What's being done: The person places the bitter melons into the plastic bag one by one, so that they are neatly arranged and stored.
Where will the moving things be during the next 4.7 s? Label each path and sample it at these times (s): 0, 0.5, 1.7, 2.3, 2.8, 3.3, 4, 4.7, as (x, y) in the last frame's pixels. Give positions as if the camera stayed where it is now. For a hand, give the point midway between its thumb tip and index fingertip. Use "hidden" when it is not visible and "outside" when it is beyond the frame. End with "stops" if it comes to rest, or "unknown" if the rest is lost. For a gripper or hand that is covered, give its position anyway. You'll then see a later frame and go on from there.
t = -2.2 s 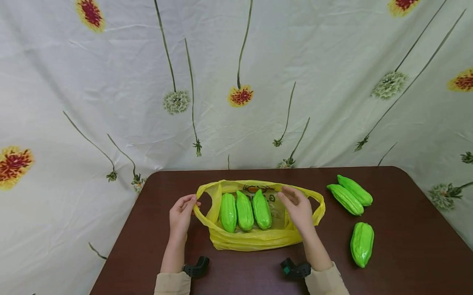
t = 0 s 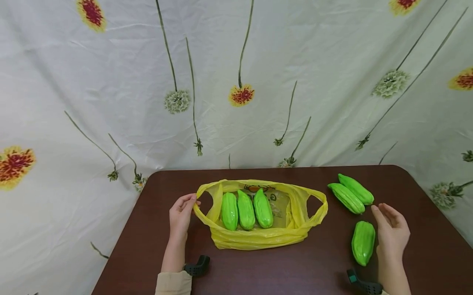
green bitter melon: (363, 243) (363, 243) (359, 242) (350, 232) (345, 225) (329, 215) (298, 204) (281, 205)
right hand: (365, 203) (359, 212) (350, 217) (340, 205) (335, 197) (318, 187) (287, 176) (268, 181)

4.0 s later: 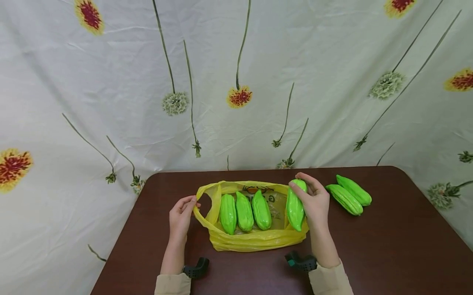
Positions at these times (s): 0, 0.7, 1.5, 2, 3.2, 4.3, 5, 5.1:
green bitter melon: (296, 205) (280, 207) stops
right hand: (285, 178) (267, 183) (262, 189) (264, 188) (273, 184) (317, 177) (343, 185) (346, 186)

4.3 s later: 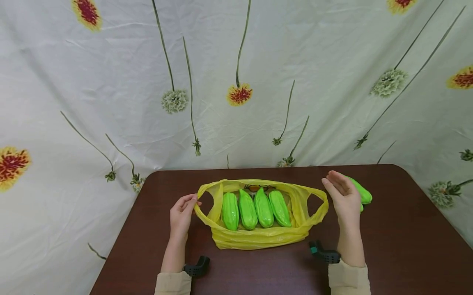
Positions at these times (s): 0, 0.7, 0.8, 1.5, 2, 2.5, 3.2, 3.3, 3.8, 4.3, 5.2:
green bitter melon: (344, 197) (344, 197) (344, 197) (344, 197) (342, 197) (340, 196) (338, 191) (338, 190) (336, 182) (327, 177) (305, 175)
right hand: (317, 175) (344, 183) (347, 185) (352, 192) (343, 195) (339, 194) (337, 191) (338, 189) (337, 183) (328, 178) (307, 177)

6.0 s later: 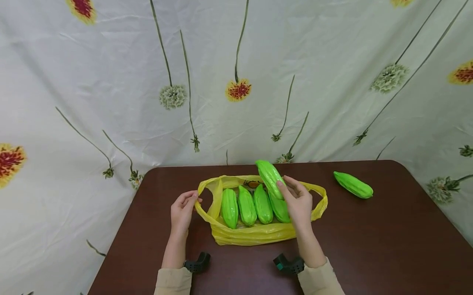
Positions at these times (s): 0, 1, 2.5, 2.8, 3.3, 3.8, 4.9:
green bitter melon: (271, 179) (248, 198) (237, 207) stops
right hand: (272, 179) (247, 193) (235, 202) (237, 200) (250, 191) (267, 185) (321, 174)

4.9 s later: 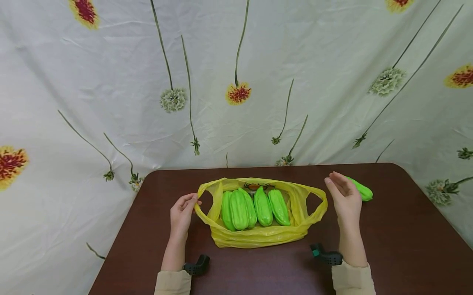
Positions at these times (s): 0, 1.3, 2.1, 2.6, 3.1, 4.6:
green bitter melon: (360, 190) (360, 190) (360, 190) (352, 187) (352, 186) (334, 170)
right hand: (321, 176) (361, 183) (363, 190) (356, 188) (351, 190) (335, 180)

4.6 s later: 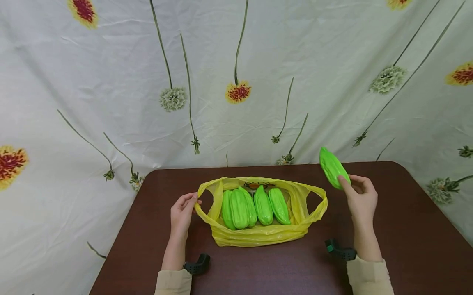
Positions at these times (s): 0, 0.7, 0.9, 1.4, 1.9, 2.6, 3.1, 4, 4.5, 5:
green bitter melon: (334, 169) (312, 170) (303, 174) (287, 182) (280, 187) (274, 197) (271, 199) stops
right hand: (335, 178) (313, 180) (304, 182) (289, 189) (280, 195) (275, 200) (270, 202) stops

